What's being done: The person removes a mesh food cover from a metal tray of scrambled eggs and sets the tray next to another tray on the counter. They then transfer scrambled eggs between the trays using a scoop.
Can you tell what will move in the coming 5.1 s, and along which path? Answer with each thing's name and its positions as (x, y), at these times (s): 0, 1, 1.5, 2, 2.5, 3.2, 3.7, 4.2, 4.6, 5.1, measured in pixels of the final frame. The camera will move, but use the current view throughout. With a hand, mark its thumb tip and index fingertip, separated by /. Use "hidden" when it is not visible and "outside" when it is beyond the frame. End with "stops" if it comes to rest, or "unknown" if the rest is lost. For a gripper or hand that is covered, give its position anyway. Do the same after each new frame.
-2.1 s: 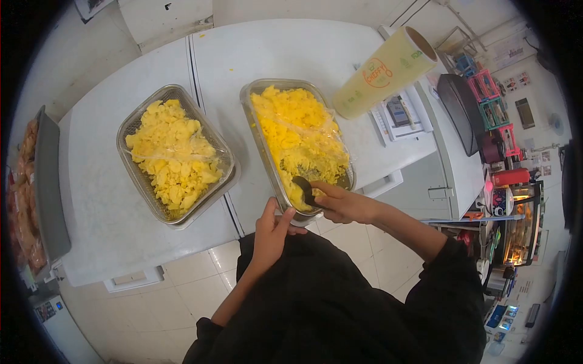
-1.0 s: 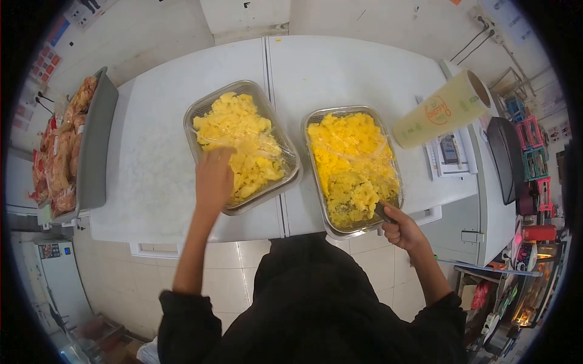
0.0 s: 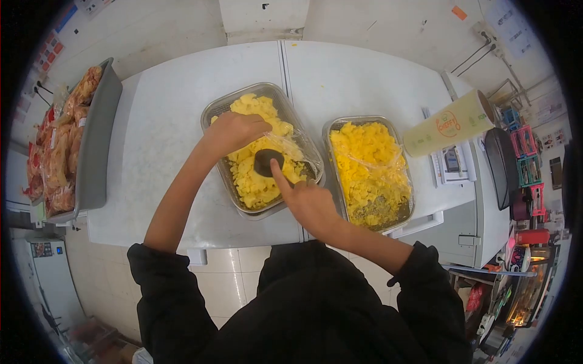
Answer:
black plastic scoop: (271, 165) (370, 188) (374, 195) (386, 212) (377, 218) (342, 184) (298, 160) (302, 179) (380, 208) (383, 199)
clear cling film sheet: (278, 141) (280, 136) (263, 133) stops
left hand: (263, 136)/(263, 131) (281, 118)/(282, 115) (343, 230)/(338, 225) (351, 228)/(350, 226) (358, 228)/(356, 228) (342, 232)/(341, 230) (341, 232)/(343, 228) (341, 234)/(341, 228) (353, 229)/(345, 224) (350, 223)/(345, 225)
right hand: (295, 196)/(276, 163) (378, 218)/(377, 188) (388, 218)/(379, 192) (399, 235)/(391, 210) (391, 224)/(378, 218) (362, 186)/(343, 182) (328, 187)/(303, 157) (331, 215)/(316, 178) (389, 235)/(387, 205) (398, 212)/(378, 201)

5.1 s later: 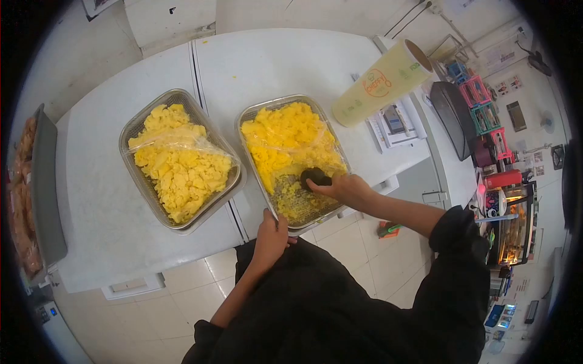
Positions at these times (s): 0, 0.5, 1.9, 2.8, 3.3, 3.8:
black plastic scoop: (315, 180) (332, 176) (319, 195) (141, 175) (168, 179) (324, 187)
left hand: (283, 214)/(280, 217) (281, 216)/(281, 217) (267, 214)/(277, 212) (128, 251)/(139, 243) (126, 227)/(131, 223) (265, 226)/(260, 216)
right hand: (336, 190)/(310, 183) (353, 191)/(329, 176) (325, 186)/(326, 201) (162, 185)/(151, 163) (182, 194)/(175, 175) (330, 203)/(335, 187)

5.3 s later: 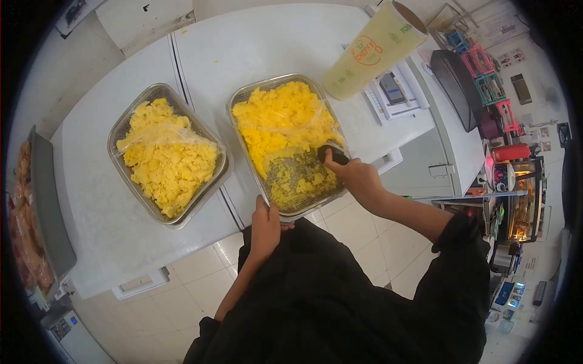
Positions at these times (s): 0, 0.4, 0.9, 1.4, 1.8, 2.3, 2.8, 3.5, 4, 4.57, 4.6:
black plastic scoop: (332, 156) (316, 180) (306, 195) (323, 181) (203, 174) (154, 144) (155, 111) (144, 136) (263, 178) (270, 162) (266, 164)
clear cling film sheet: (168, 137) (168, 137) (168, 137) (168, 137) (174, 128) (174, 131) (174, 128) (178, 130) (165, 139) stops
left hand: (274, 201)/(276, 203) (271, 201)/(275, 206) (267, 204)/(275, 205) (184, 195)/(178, 185) (135, 131)/(139, 116) (127, 130)/(124, 132) (126, 127)/(123, 130) (128, 129)/(126, 129) (168, 200)/(170, 189) (276, 207)/(266, 203) (276, 207)/(265, 202)
right hand: (348, 173)/(328, 155) (328, 199)/(332, 181) (313, 189)/(312, 200) (329, 170)/(332, 185) (210, 159)/(213, 178) (154, 140)/(151, 151) (156, 144)/(158, 108) (150, 153)/(142, 124) (282, 207)/(276, 177) (274, 188)/(283, 164) (269, 190)/(278, 164)

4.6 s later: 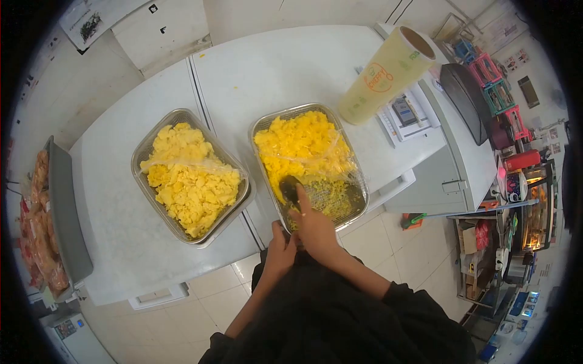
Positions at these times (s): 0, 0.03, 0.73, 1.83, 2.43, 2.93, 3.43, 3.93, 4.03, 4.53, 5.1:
black plastic scoop: (291, 189) (287, 190) (326, 189) (312, 214) (335, 205) (229, 187) (148, 178) (146, 171) (143, 175) (182, 200) (322, 196)
left hand: (296, 231)/(286, 226) (296, 230)/(286, 225) (293, 227)/(290, 229) (290, 228)/(295, 231) (283, 229)/(288, 226) (229, 248)/(239, 247) (169, 274)/(178, 268) (181, 238)/(177, 232) (182, 239)/(178, 233) (182, 239)/(179, 231) (248, 254)/(242, 249)
right hand: (294, 214)/(302, 191) (290, 215)/(298, 190) (349, 195)/(322, 191) (319, 223)/(319, 219) (344, 199)/(332, 205) (236, 179)/(239, 190) (166, 188)/(153, 171) (161, 187)/(151, 166) (160, 190)/(150, 168) (204, 217)/(184, 194) (334, 212)/(337, 194)

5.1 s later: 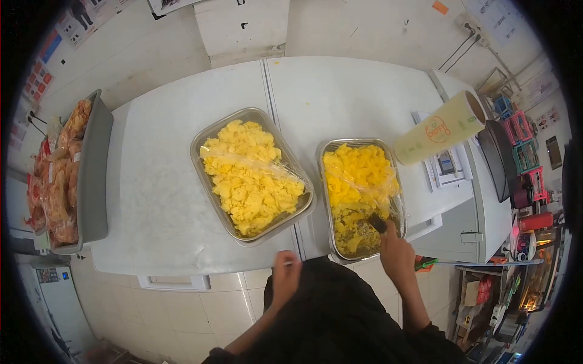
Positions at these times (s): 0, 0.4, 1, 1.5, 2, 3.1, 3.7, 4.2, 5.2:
black plastic scoop: (376, 222) (354, 224) (381, 226) (382, 222) (366, 241) (302, 191) (229, 181) (278, 197) (350, 240)
left hand: (296, 261)/(289, 255) (343, 255)/(333, 259) (342, 255)/(336, 258) (342, 255)/(336, 259) (340, 255)/(337, 258) (328, 253)/(328, 249) (328, 259)/(331, 257) (332, 260)/(331, 255) (332, 250)/(331, 249)
right hand: (384, 238)/(388, 223) (364, 246)/(372, 220) (386, 250)/(389, 223) (382, 248)/(389, 222) (381, 259)/(377, 237) (317, 204)/(310, 191) (252, 208)/(233, 176) (304, 223)/(290, 195) (367, 240)/(360, 235)

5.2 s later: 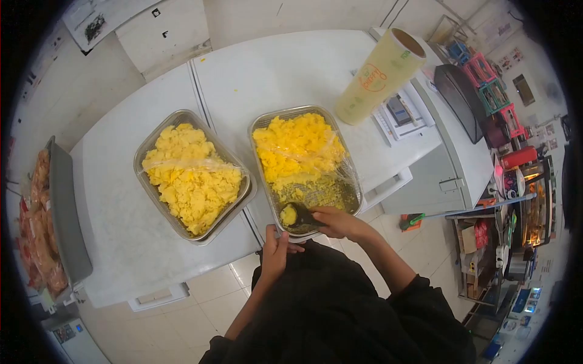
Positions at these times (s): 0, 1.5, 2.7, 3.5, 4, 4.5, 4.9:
black plastic scoop: (301, 216) (336, 174) (313, 186) (335, 144) (292, 119) (291, 136) (302, 185)
clear cling film sheet: (305, 153) (305, 153) (305, 153) (315, 121) (294, 110) stops
left hand: (284, 230)/(284, 229) (291, 229)/(285, 228) (286, 226)/(279, 226) (296, 108)/(300, 109) (266, 138)/(248, 114) (294, 230)/(291, 235) (292, 233)/(291, 238)
right hand: (317, 211)/(311, 207) (328, 184)/(342, 168) (321, 208)/(321, 184) (343, 167)/(345, 143) (297, 131)/(298, 114) (298, 147)/(296, 129) (323, 204)/(305, 179)

